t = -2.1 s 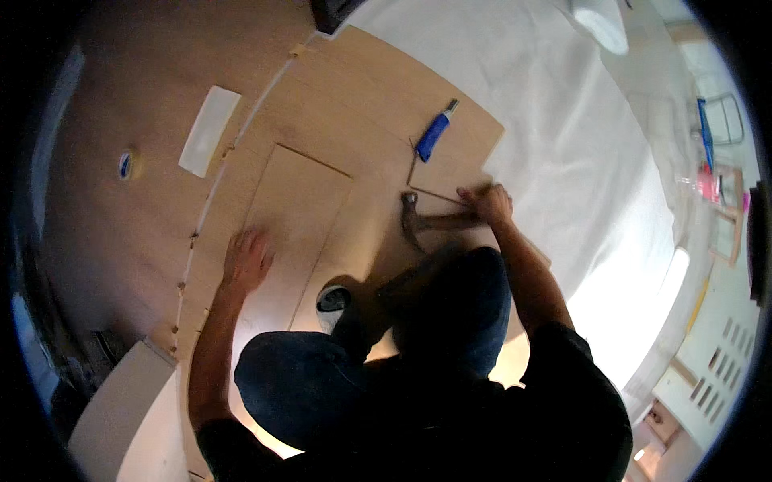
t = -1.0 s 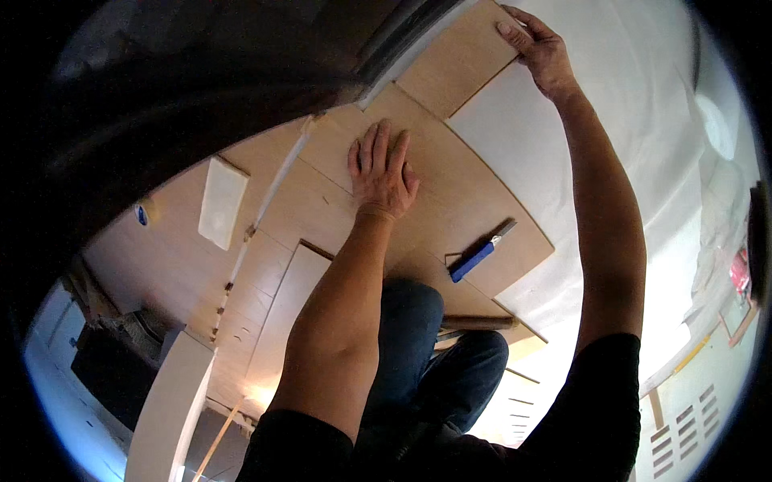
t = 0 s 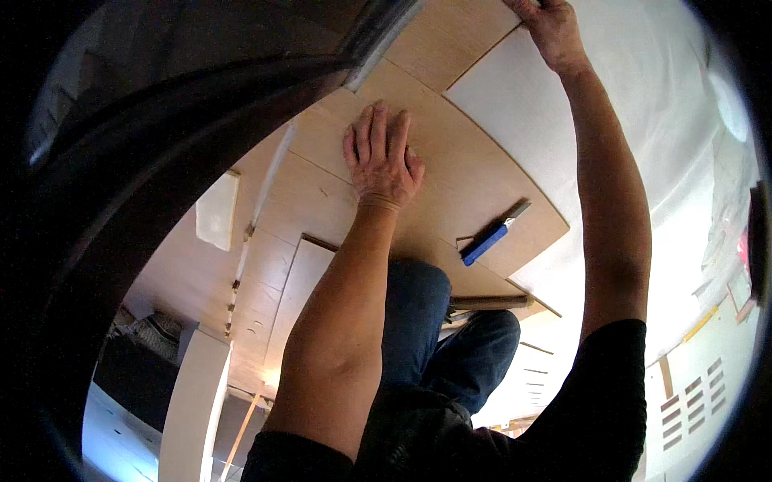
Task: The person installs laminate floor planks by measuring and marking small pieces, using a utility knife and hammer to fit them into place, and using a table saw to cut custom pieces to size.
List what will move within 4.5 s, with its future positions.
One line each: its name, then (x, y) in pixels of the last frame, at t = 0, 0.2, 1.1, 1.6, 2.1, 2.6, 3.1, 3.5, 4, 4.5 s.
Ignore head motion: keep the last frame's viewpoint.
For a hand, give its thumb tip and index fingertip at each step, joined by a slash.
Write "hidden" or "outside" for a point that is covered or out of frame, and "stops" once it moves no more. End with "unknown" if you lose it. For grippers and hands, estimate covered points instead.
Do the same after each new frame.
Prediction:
small laminate plank piece: (449, 39) (449, 34) (447, 42) (442, 41) (441, 48) (439, 49) (437, 54) (437, 52) (436, 49) (438, 45)
right hand: outside outside outside outside outside outside outside outside (488, 4)/outside outside

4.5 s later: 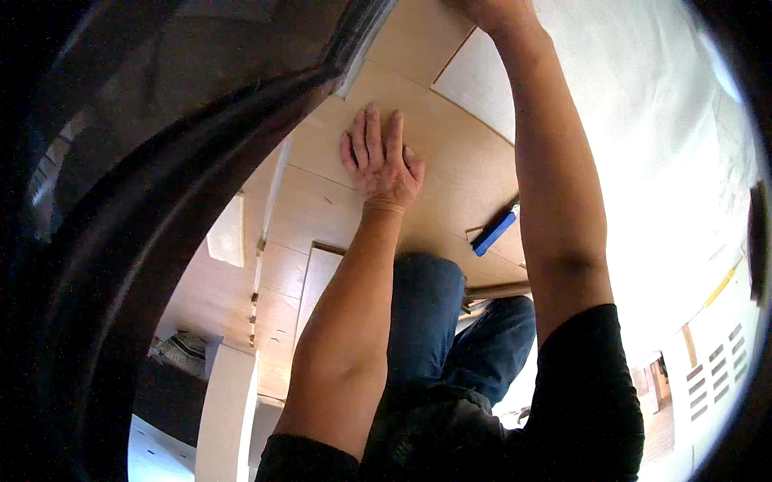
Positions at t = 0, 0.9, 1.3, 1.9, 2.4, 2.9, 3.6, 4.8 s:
small laminate plank piece: (422, 39) (411, 28) (411, 40) (412, 43) (407, 41) (404, 50) (435, 22) (435, 22)
left hand: (408, 149)/(396, 113) (401, 152)/(389, 120) (401, 154)/(390, 119) (401, 152)/(391, 118) (403, 152)/(393, 118) (402, 153)/(390, 119) (396, 140)/(388, 109) (388, 131)/(379, 96)
right hand: outside (441, 3)/outside outside outside outside outside (525, 281)/(524, 272) (469, 318)/(475, 316)

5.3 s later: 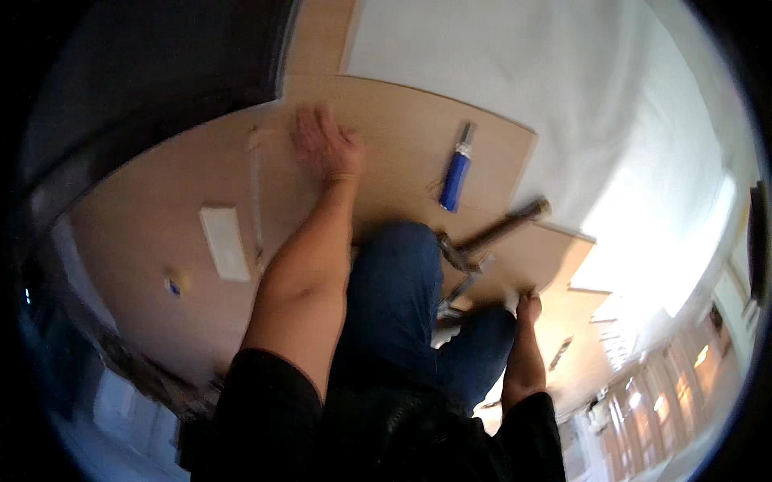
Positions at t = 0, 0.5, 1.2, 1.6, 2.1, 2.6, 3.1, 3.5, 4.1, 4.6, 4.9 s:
small laminate plank piece: (320, 34) (320, 34) (320, 34) (320, 34) (320, 34) (320, 34) (320, 34) (320, 34) (327, 30) (467, 201) (423, 251)
red pencil: (476, 220) (340, 72) (299, 77) (300, 77) (298, 78) (296, 77) (295, 77) (327, 8) outside hidden hidden
left hand: (341, 129)/(319, 104) (348, 133)/(326, 107) (352, 133)/(327, 111) (355, 133)/(329, 113) (354, 132)/(328, 111) (356, 127)/(328, 110) (355, 126)/(326, 110) (349, 134)/(327, 112) (350, 135)/(329, 111) (342, 122)/(317, 98) (347, 105)/(314, 82)
right hand: (525, 285)/(531, 292) (357, 92)/(359, 64) (305, 84)/(303, 74) (305, 82)/(305, 75) (305, 81)/(304, 75) (301, 80)/(302, 75) (300, 81)/(301, 75) (333, 18)/(330, 12) outside (491, 251)/(500, 235) (438, 288)/(447, 278)

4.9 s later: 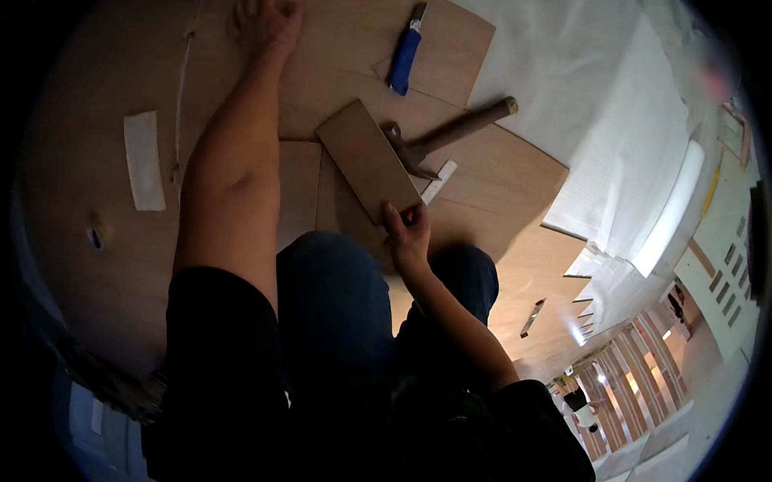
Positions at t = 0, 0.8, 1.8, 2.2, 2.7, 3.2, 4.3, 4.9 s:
small laminate plank piece: (368, 163) (360, 171) (357, 159) (353, 147) (351, 136) stops
claw hammer with wooden handle: (444, 135) (444, 135) (444, 135) (444, 135) (444, 135) (449, 133) (473, 165) (473, 165)
red pencil: hidden hidden (418, 189) (418, 187) (419, 187) (429, 129) (389, 111) (383, 109)
metal try square: (437, 183) (458, 256) (376, 167) (377, 161) (376, 151) (376, 146) (377, 134) (377, 131)
left hand: (296, 4)/outside (353, 174)/(346, 140) (363, 214)/(367, 196) (377, 209)/(385, 172) (383, 207)/(384, 161) stops
right hand: (387, 210)/(398, 201) (428, 259)/(447, 241) (402, 209)/(403, 188) (401, 208)/(403, 186) (402, 208)/(403, 187) (404, 157)/(414, 129) (394, 125)/(394, 106) (385, 129)/(384, 115)

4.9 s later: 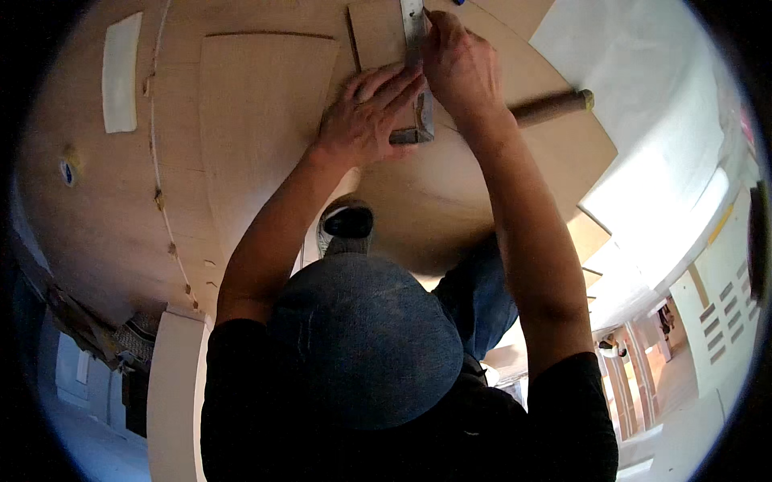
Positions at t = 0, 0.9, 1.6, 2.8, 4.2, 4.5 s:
small laminate plank piece: (382, 43) (425, 56) outside (628, 314) (599, 344) (590, 350)
red pencil: (429, 18) (437, 213) (437, 213) hidden hidden hidden
metal try square: (415, 48) (433, 130) (433, 130) hidden hidden hidden
left hand: (412, 147)/(419, 81) (410, 60)/outside (568, 1)/outside (635, 312)/(636, 307) (600, 343)/(600, 341) (593, 348)/(593, 345)
right hand: (430, 41)/(430, 26) (513, 274)/(534, 262) (524, 317)/(530, 310) (495, 365)/(491, 361) (543, 367)/(542, 365) (542, 372)/(541, 370)

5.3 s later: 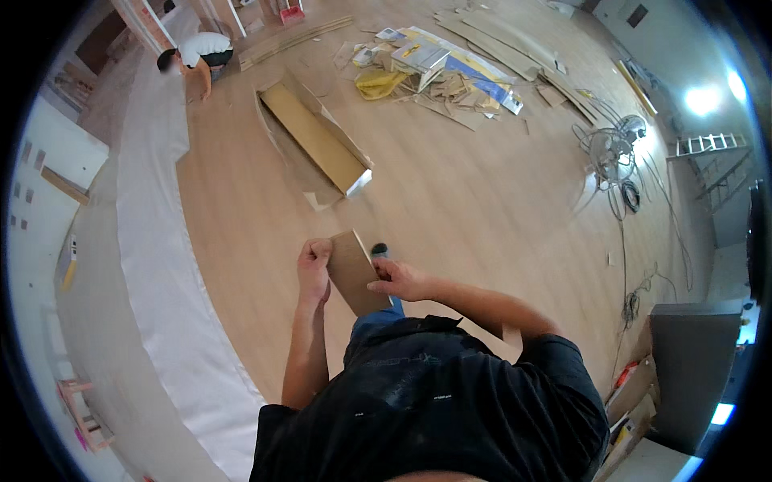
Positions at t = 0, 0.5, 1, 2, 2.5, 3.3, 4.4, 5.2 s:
small laminate plank piece: (356, 275) (361, 91) (354, 39) (409, 43) (418, 45) (418, 46) stops
left hand: (326, 242)/(326, 242) (351, 86)/(355, 94) (350, 34)/(349, 41) (409, 42)/(402, 40) (418, 44)/(409, 43) stops
right hand: (375, 280)/(371, 270) (402, 115)/(403, 122) (419, 72)/(425, 85) (440, 46)/(443, 49) (444, 53)/(447, 57) (445, 57)/(451, 62) stops

